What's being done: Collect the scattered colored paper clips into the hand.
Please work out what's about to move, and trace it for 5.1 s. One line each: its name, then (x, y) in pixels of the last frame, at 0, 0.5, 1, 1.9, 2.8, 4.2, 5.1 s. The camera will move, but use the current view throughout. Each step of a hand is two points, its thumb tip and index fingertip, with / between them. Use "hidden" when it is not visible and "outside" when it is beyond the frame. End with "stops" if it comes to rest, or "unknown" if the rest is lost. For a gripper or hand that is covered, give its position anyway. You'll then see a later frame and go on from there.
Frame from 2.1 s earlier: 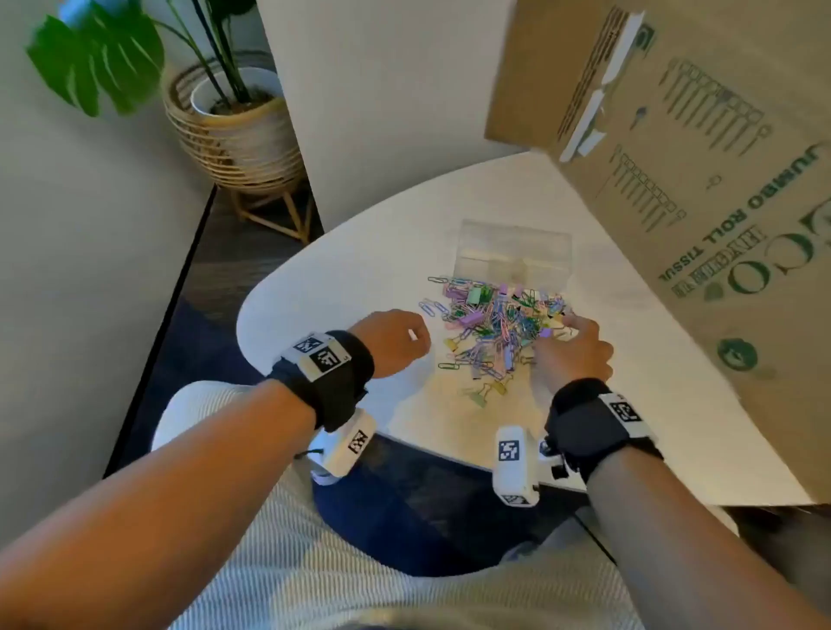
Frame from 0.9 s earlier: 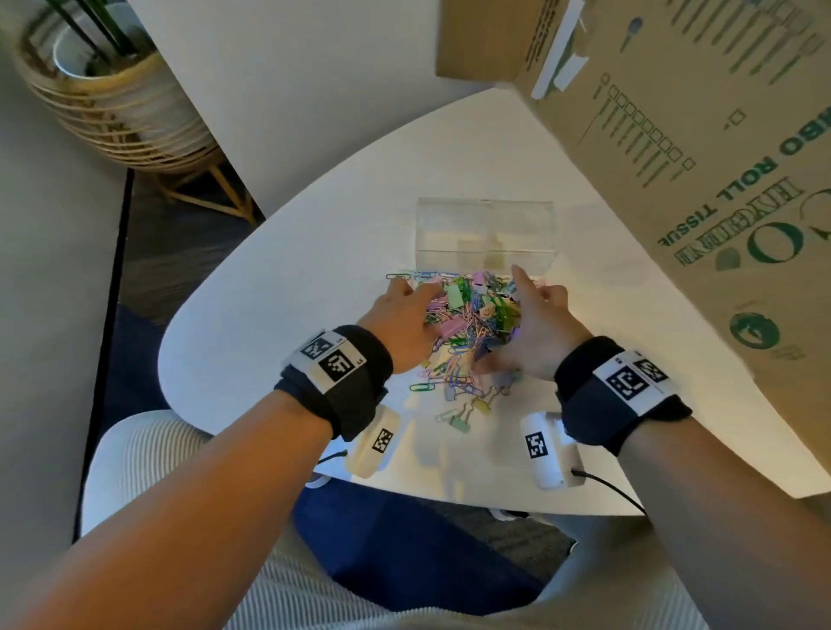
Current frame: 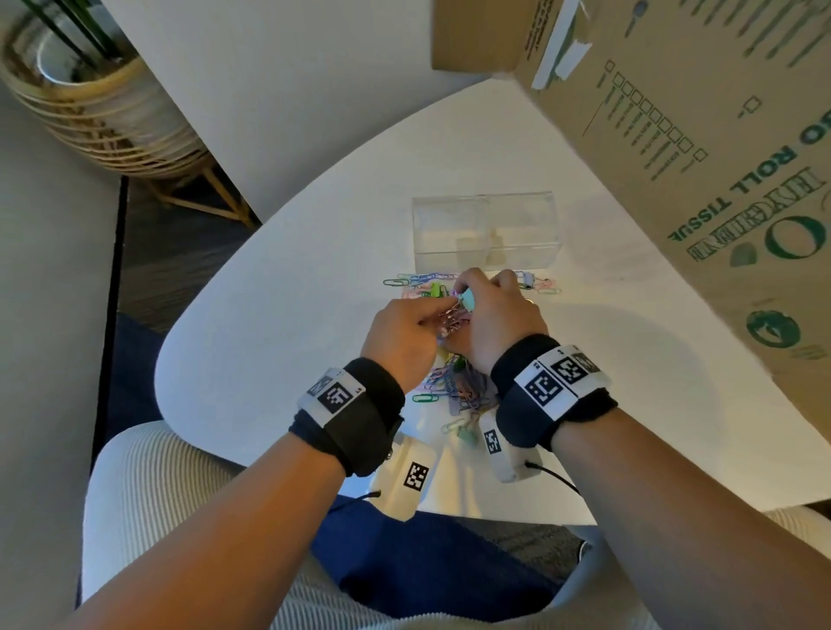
bunch of colored paper clips and binder clips: (454, 313) (460, 298) (451, 297) (438, 294) (440, 299) (438, 307) (451, 317)
purple binder clip: hidden hidden hidden hidden (461, 286) (556, 214) (529, 213)
peach binder clip: hidden hidden hidden hidden hidden (456, 299) (470, 310)
mint green binder clip: (466, 300) (480, 287) (460, 282) (422, 267) (421, 266) (424, 285) (438, 294)
pink binder clip: hidden hidden hidden (434, 307) (437, 306) (436, 323) (450, 333)
left hand: (429, 326)/(456, 297) (430, 322)/(441, 291) (449, 270)/(467, 277) (427, 263)/(461, 252) (436, 269)/(461, 259) (434, 278)/(467, 269) (443, 282)/(484, 280)
right hand: (447, 337)/(455, 295) (454, 317)/(460, 287) (447, 325)/(434, 298) (439, 292)/(443, 231) (457, 253)/(453, 255) (543, 217)/(552, 198) (521, 221)/(501, 193)

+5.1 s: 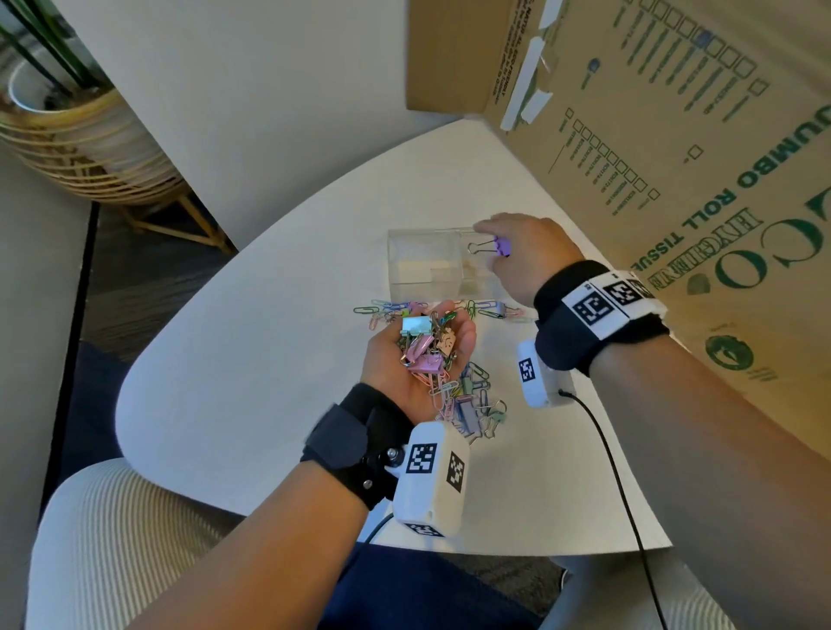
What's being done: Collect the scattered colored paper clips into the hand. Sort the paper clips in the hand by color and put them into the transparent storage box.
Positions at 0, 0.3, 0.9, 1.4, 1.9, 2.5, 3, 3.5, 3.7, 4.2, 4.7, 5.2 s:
transparent box lid: (453, 251) (453, 251) (463, 250) (512, 221) hidden hidden hidden hidden hidden hidden hidden hidden
purple binder clip: (501, 246) (531, 282) hidden hidden (499, 251) hidden hidden hidden (501, 305) stops
peach binder clip: (447, 340) (446, 339) (464, 339) (453, 346) (430, 337) (445, 357) (447, 352) (448, 345) (476, 292) stops
mint green binder clip: (415, 325) (414, 323) (428, 321) (420, 326) (403, 320) (415, 336) (435, 326) (415, 316) (414, 315) (422, 320) (434, 332) (482, 256)
left hand: (420, 313)/(459, 311) (421, 313)/(457, 308) (430, 309)/(473, 306) (425, 317)/(463, 313) (409, 311)/(442, 306) (426, 329)/(457, 323) (431, 316)/(460, 315) (420, 312)/(451, 306) (414, 310)/(452, 304) (418, 315)/(457, 311) (424, 321)/(457, 312) (427, 310)/(457, 312)
right hand: (494, 254)/(475, 226) (537, 262)/(523, 239) (486, 301)/(486, 217) (514, 188)/(512, 171) (470, 259)/(474, 253) (490, 293)/(481, 289) (446, 332)/(433, 303) (475, 307)/(467, 303) (507, 280)/(504, 275) (516, 265)/(510, 244) (430, 342)/(419, 317) (480, 272)/(479, 246)

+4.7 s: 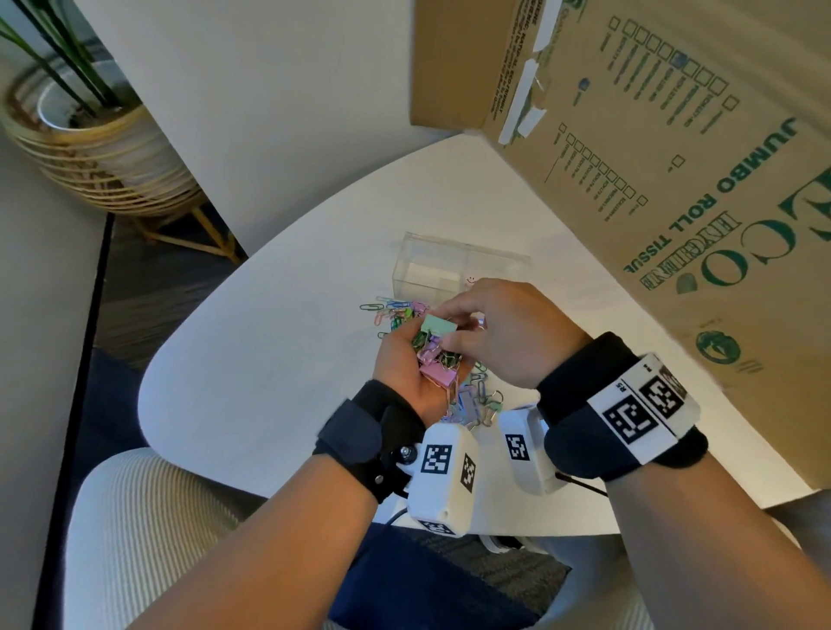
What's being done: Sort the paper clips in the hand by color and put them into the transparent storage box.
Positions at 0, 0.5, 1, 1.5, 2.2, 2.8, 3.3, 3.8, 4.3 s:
bunch of colored paper clips and binder clips: (436, 353) (436, 345) (442, 342) (432, 330) (419, 342) (422, 345) (432, 342) (429, 347) (424, 344)
mint green binder clip: (439, 326) (482, 256) (491, 299) stops
pink binder clip: (439, 373) (434, 367) (439, 364) (435, 352) (425, 309) (525, 233) (509, 252) (492, 271) (475, 290)
purple binder clip: hidden (427, 342) (433, 339) (427, 332) (407, 320) (415, 327) (431, 323) (434, 324) (510, 258)
left hand: (429, 318)/(460, 311) (432, 307)/(460, 309) (432, 309)/(463, 309) (428, 303)/(461, 295) (421, 317)/(435, 305) (415, 316)/(443, 306) (431, 312)/(451, 307) (428, 311)/(447, 307) (428, 311)/(444, 310)
right hand: (436, 334)/(426, 312) (481, 270)/(480, 247) (494, 267)/(485, 258) (429, 363)/(438, 340) (432, 312)/(429, 301) (537, 234)/(528, 237) (450, 299)/(437, 290) (431, 324)/(429, 310) (509, 246)/(518, 245)

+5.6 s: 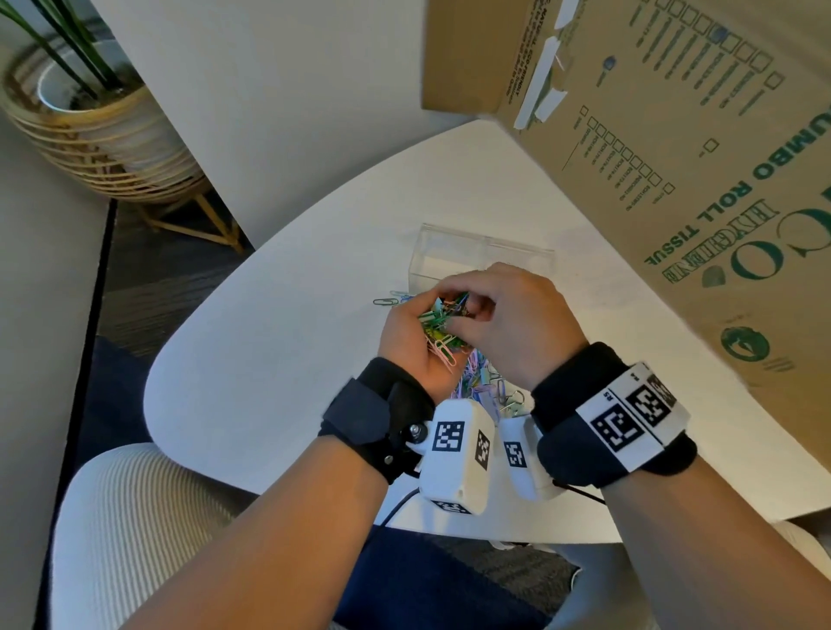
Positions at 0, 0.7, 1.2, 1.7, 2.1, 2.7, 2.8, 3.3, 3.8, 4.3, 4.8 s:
bunch of colored paper clips and binder clips: (444, 327) (447, 321) (446, 315) (452, 321) (449, 321) (456, 320) (453, 319) (455, 326) (478, 315) (457, 314) (458, 326)
small teal binder clip: (454, 308) (537, 245) hidden hidden hidden hidden hidden hidden hidden hidden hidden
small yellow binder clip: hidden hidden hidden (474, 297) (539, 261) hidden hidden hidden hidden hidden hidden
small mint binder clip: hidden hidden hidden hidden hidden hidden hidden hidden (497, 279) (542, 228) hidden
small lavender binder clip: hidden hidden hidden hidden hidden hidden hidden hidden hidden (440, 295) (457, 280)
left hand: (444, 296)/(467, 295) (449, 282)/(477, 275) (442, 278)/(474, 268) (446, 284)/(477, 275) (449, 283)/(483, 275) (453, 280)/(484, 272) (446, 277)/(481, 268) (456, 275)/(490, 274) (485, 267)/(521, 267) (450, 276)/(486, 269) (454, 273)/(487, 274)
right hand: (446, 313)/(429, 286) (537, 245)/(544, 257) (478, 290)/(477, 298) (475, 291)/(475, 305) (546, 256)/(546, 247) (508, 282)/(497, 276) (485, 289)/(481, 279) (456, 313)/(452, 301) (495, 287)/(489, 272) (546, 217)/(539, 228) (449, 295)/(451, 282)

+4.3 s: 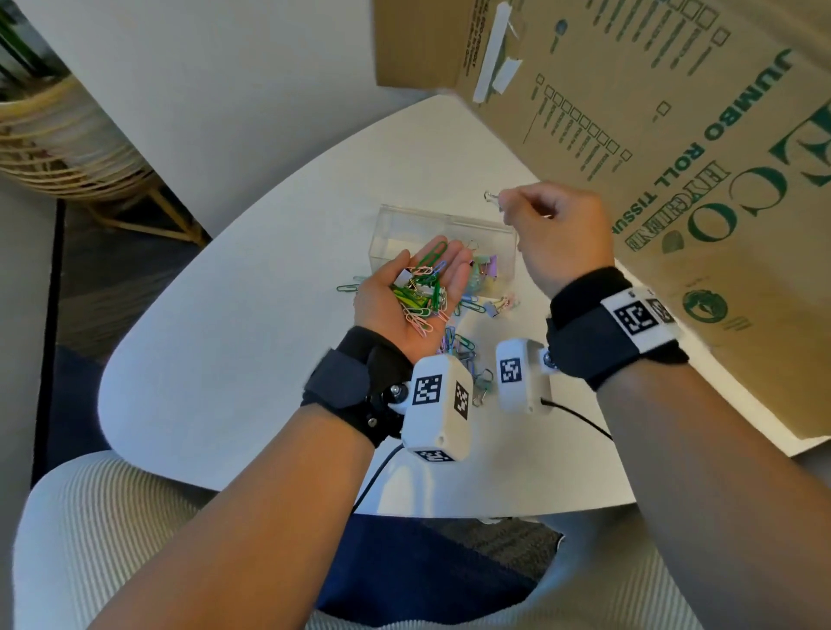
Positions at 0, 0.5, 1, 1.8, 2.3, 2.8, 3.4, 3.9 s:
bunch of colored paper clips and binder clips: (421, 296) (423, 308) (422, 294) (427, 309) (426, 300) (431, 287) stops
small lavender binder clip: (403, 278) (417, 261) (434, 241) hidden hidden hidden hidden hidden
small lavender binder clip: hidden hidden (425, 287) (431, 290) (430, 274) hidden hidden (489, 210)
lime green binder clip: (410, 297) (416, 301) (411, 295) (418, 302) (417, 293) (421, 282) (429, 279) (421, 280)
left hand: (411, 257)/(447, 247) (414, 254)/(448, 253) (409, 255)/(446, 247) (417, 262)/(452, 257) (421, 255)/(456, 245) (425, 241)/(454, 230) (435, 239)/(462, 231) (424, 241)/(459, 232)
right hand: (502, 190)/(495, 202) (409, 276)/(410, 264) (433, 245)/(439, 236) (426, 295)/(422, 274) (429, 273)/(434, 274) (435, 247)/(445, 237) (438, 253)/(447, 243) (499, 193)/(480, 198)

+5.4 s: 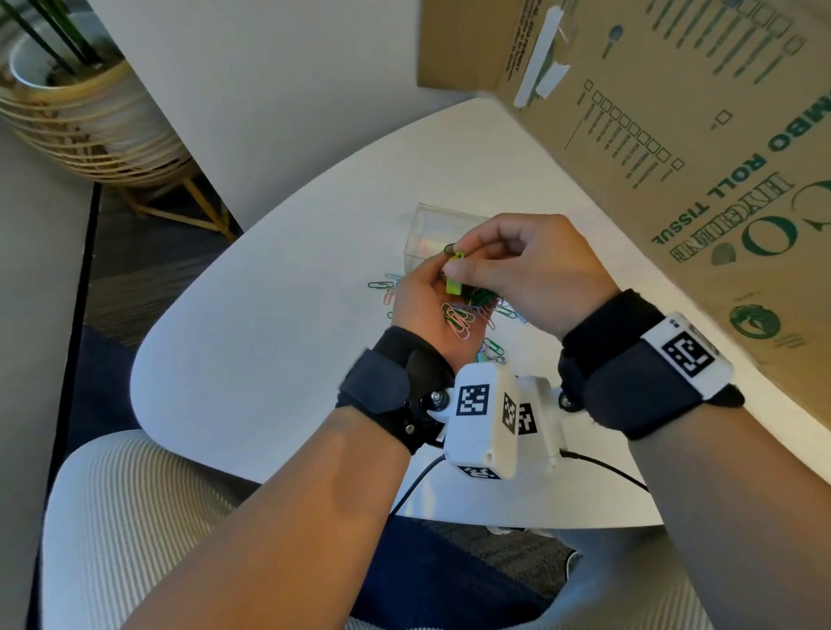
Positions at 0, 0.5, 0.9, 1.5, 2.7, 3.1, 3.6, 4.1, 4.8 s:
bunch of colored paper clips and binder clips: (464, 312) (454, 294) (458, 291) (443, 305) (452, 299) (455, 324) (450, 324) (434, 315) (414, 329)
lime green binder clip: (454, 277) (451, 259) (483, 211) (520, 211) hidden (486, 272) stops
small lavender binder clip: hidden hidden hidden (454, 302) (474, 265) (533, 244) hidden hidden hidden
blue and green paper clips: hidden hidden hidden (442, 264) (451, 276) (455, 305) (456, 299) (453, 278) (427, 255)
left hand: (455, 258)/(489, 247) (446, 250)/(467, 242) (456, 246)/(486, 235) (445, 263)/(472, 251) (449, 255)/(478, 247) (457, 285)/(484, 276) (451, 285)/(478, 269) (424, 279)/(456, 267) (407, 291)/(437, 282)
right hand: (448, 269)/(456, 254) (467, 269)/(462, 245) (496, 216)/(490, 218) (529, 218)/(528, 206) (478, 248)/(467, 238) (531, 235)/(533, 229) (435, 325)/(466, 318) (455, 296)/(453, 288) (452, 227)/(448, 234)

